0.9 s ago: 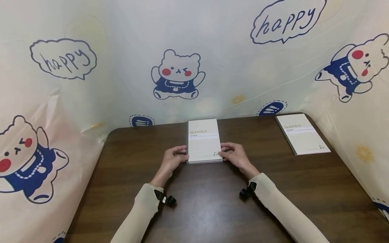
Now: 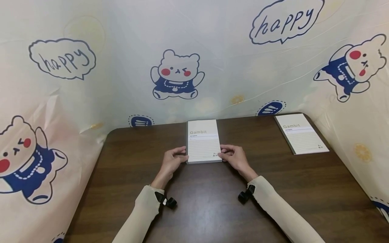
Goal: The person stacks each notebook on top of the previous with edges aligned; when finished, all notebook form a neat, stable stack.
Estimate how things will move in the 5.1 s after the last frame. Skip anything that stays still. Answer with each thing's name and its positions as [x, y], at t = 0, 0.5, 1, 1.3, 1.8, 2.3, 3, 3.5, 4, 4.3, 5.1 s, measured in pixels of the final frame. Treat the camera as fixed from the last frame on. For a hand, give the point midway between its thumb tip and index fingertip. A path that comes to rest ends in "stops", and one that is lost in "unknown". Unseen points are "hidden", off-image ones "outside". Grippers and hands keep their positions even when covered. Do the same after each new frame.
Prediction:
white Gambit notebook: [301, 133] [301, 133] [301, 133] [301, 133] [301, 133] [301, 133] [299, 134] [292, 136] [274, 142] [265, 145] [264, 145]
left hand: [182, 152] [181, 152] [182, 150] [192, 147] [222, 148] [260, 159] [286, 160] [279, 163] [263, 171] [254, 176] [248, 156]
right hand: [214, 150] [214, 150] [222, 148] [244, 143] [291, 143] [306, 148] [299, 154] [292, 159] [275, 166] [267, 170] [279, 154]

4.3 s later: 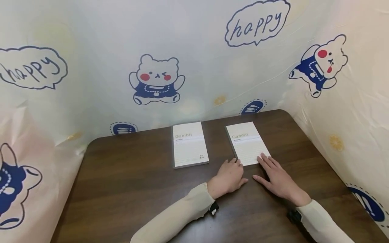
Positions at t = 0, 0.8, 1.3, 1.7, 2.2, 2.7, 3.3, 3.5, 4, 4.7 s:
white Gambit notebook: [247, 143] [247, 143] [247, 145] [246, 145] [246, 147] [245, 146] [227, 141] [218, 140] [199, 140] [188, 143]
left hand: [240, 174] [232, 155] [228, 152] [225, 151] [225, 157] [223, 159] [205, 156] [196, 156] [177, 156] [165, 157]
right hand: [252, 167] [262, 151] [264, 152] [262, 152] [258, 155] [257, 153] [240, 149] [231, 148] [211, 148] [199, 150]

